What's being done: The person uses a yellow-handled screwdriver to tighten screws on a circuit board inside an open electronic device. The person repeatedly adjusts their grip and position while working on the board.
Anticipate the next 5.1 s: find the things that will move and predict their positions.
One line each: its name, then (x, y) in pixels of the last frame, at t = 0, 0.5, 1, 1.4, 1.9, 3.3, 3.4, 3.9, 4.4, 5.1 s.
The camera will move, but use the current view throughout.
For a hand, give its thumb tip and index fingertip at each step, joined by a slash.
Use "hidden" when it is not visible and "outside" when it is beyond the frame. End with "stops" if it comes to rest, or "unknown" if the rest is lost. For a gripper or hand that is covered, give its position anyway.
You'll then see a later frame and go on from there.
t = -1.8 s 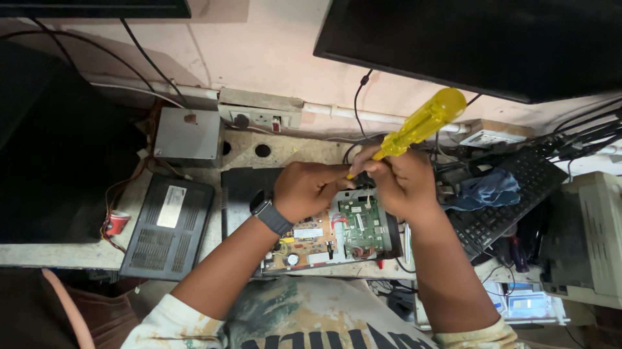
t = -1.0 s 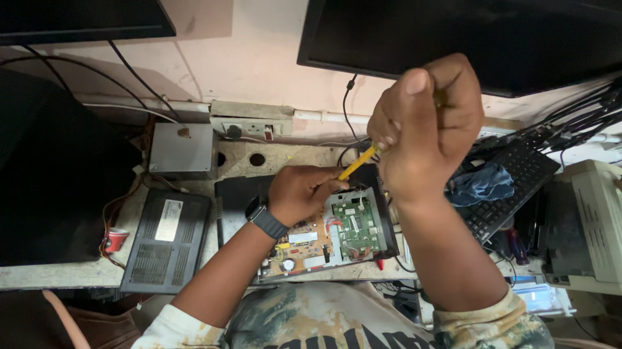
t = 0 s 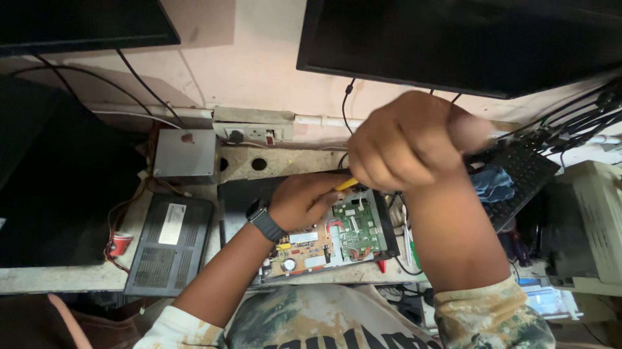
yellow-handled screwdriver: (354, 181) (365, 169) (359, 186) (354, 152) (351, 178) (355, 188) (350, 182) (356, 165) (346, 189) (360, 168)
left hand: (340, 196)/(352, 179) (341, 191)/(345, 179) (342, 202)/(346, 186) (338, 185)/(345, 173) (340, 197)/(341, 183) (343, 201)/(343, 192) (343, 198)/(343, 186) (340, 191)/(345, 179) (343, 204)/(347, 189) (339, 191)/(346, 176)
right hand: (499, 133)/(451, 155) (457, 107)/(416, 148) (515, 146)/(457, 168) (435, 61)/(405, 122) (422, 142)/(413, 170) (540, 151)/(465, 164) (522, 131)/(455, 153) (405, 116)/(391, 112) (434, 187)/(419, 177) (382, 126)/(402, 100)

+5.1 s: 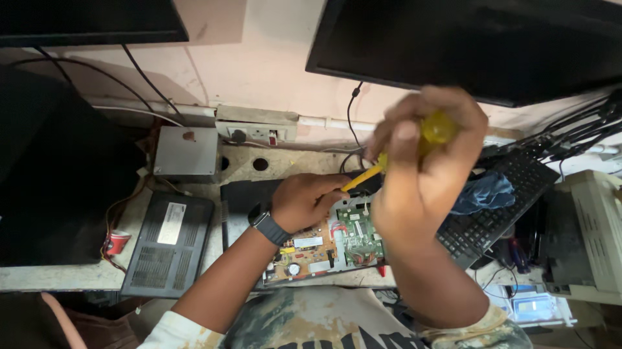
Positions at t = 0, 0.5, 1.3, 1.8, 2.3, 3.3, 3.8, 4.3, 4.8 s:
yellow-handled screwdriver: (369, 174) (364, 181) (364, 153) (357, 178) (352, 172) (353, 154) (358, 180) (356, 182) (353, 186)
left hand: (343, 194)/(351, 180) (346, 198)/(348, 187) (350, 192)/(342, 183) (348, 199)/(343, 186) (345, 194)/(348, 186) (342, 188)/(345, 176) (351, 199)/(343, 184) (350, 196)/(348, 184) (349, 204)/(344, 192)
right hand: (402, 134)/(423, 108) (383, 136)/(420, 131) (388, 110)/(392, 93) (425, 147)/(393, 134) (389, 122)/(364, 123) (376, 117)/(368, 109) (417, 156)/(388, 133) (451, 114)/(389, 175) (427, 170)/(388, 180)

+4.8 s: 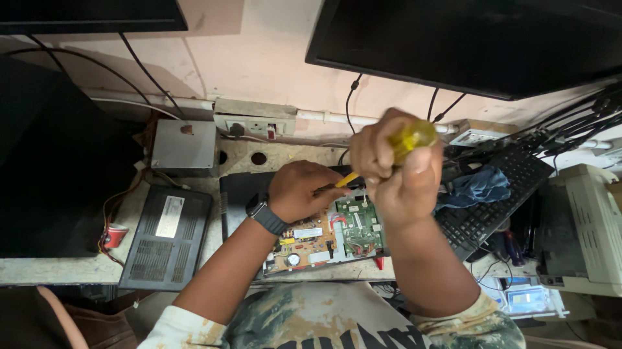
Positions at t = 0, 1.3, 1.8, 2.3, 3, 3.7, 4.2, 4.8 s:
yellow-handled screwdriver: (351, 176) (365, 146) (378, 168) (392, 145) (356, 165) (371, 168) (364, 179) (368, 181)
left hand: (346, 195)/(341, 184) (338, 191)/(331, 183) (347, 192)/(338, 186) (336, 189)/(338, 181) (341, 186)/(340, 176) (345, 192)/(335, 184) (335, 201)/(334, 191) (343, 196)/(335, 190)
right hand: (425, 155)/(385, 167) (434, 104)/(389, 164) (417, 162)/(384, 157) (425, 147)/(396, 159) (412, 133)/(382, 123) (401, 167)/(385, 145) (367, 201)/(372, 190) (325, 185)/(384, 155)

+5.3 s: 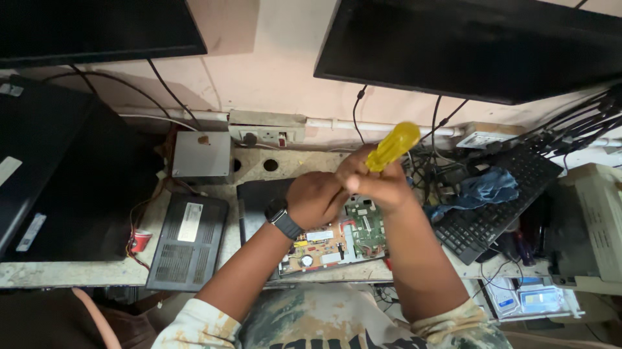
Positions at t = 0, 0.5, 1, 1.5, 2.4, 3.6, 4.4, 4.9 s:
yellow-handled screwdriver: (373, 164) (359, 175) (354, 165) (356, 169) (378, 178) (393, 188) (346, 179) (366, 204)
small metal screw: hidden hidden hidden hidden hidden hidden (335, 181) (402, 229)
left hand: (351, 194)/(343, 188) (355, 193)/(349, 182) (350, 183)/(343, 168) (352, 185)/(345, 164) (322, 193)/(326, 186) (324, 191)/(322, 191) (337, 184)/(339, 177) (401, 232)/(397, 227)
right hand: (349, 184)/(374, 180) (362, 150)/(377, 139) (357, 159)/(357, 130) (368, 161)/(381, 143) (394, 176)/(393, 155) (450, 179)/(442, 172) (396, 226)/(394, 217) (411, 242)/(407, 225)

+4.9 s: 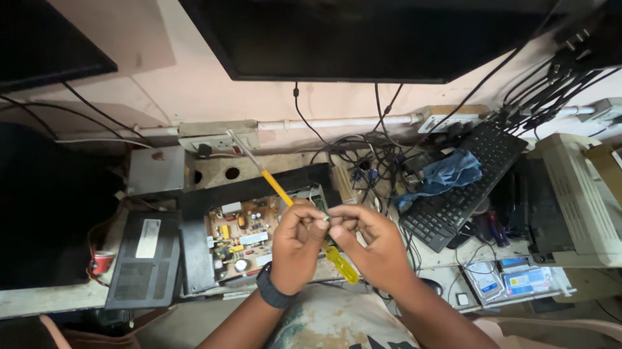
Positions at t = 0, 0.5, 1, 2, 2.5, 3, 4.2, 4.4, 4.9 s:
yellow-handled screwdriver: (287, 199) (305, 207) (270, 207) (250, 214) (249, 219) (246, 223) (226, 237) (222, 240) (137, 244)
small metal screw: (326, 219) (345, 225) hidden hidden hidden hidden hidden hidden hidden
left hand: (325, 222)/(321, 218) (347, 234)/(345, 219) (299, 223)/(298, 206) (277, 229)/(275, 214) (274, 234)/(272, 220) (270, 236)/(269, 223) (237, 251)/(240, 234) (233, 258)/(240, 243) (140, 266)/(151, 244)
right hand: (334, 232)/(331, 215) (353, 230)/(353, 224) (371, 245)/(372, 243) (366, 252)/(364, 249) (374, 258)/(372, 254) (369, 258)/(367, 252) (368, 243)/(366, 236) (331, 294)/(320, 269) (307, 274)/(297, 251)

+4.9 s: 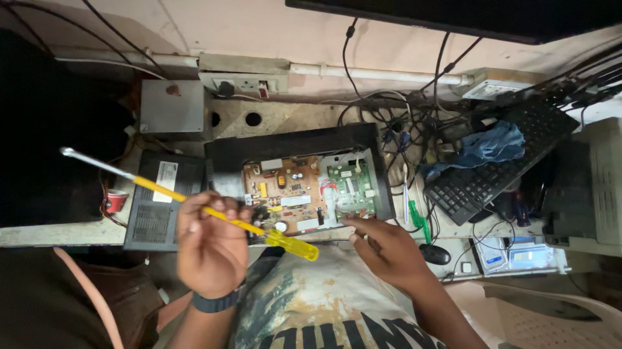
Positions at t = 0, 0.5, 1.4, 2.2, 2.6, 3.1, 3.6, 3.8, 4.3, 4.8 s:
yellow-handled screwdriver: (191, 203) (161, 207) (338, 176) (449, 194) (428, 190) (416, 189) (413, 200) (420, 245) (317, 225) (272, 235)
open black device with circuit boards: (301, 185) (293, 187) (286, 183) stops
left hand: (196, 227)/(206, 205) (150, 229)/(163, 203) (222, 203)/(216, 179) (245, 193)/(235, 159) (245, 192)/(232, 160) (245, 189)/(227, 161) (242, 203)/(219, 173) (259, 225)/(259, 197) (270, 246)/(280, 223) (265, 241)/(273, 224)
right hand: (355, 244)/(345, 219) (329, 241)/(335, 204) (380, 236)/(384, 209) (499, 254)/(512, 241) (468, 241)/(484, 226) (451, 238)/(476, 205) (478, 254)/(501, 236) (467, 248)/(496, 222) (360, 250)/(371, 179) (262, 284)/(255, 205)

